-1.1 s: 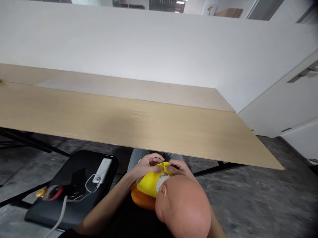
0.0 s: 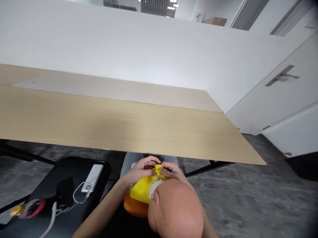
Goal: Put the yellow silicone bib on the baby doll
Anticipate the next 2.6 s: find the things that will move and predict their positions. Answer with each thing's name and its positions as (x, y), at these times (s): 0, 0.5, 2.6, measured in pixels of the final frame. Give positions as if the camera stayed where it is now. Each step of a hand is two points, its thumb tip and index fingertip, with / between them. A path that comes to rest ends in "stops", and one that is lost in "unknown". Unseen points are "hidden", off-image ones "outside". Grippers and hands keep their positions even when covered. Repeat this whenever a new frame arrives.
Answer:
yellow silicone bib with orange pocket: (141, 191) (141, 189) (138, 168)
baby doll in white outfit: (172, 206) (172, 203) (176, 155)
left hand: (156, 176)/(160, 164) (154, 172)/(158, 162) (146, 146)/(155, 138)
right hand: (159, 169)/(162, 174) (165, 164)/(165, 169) unknown

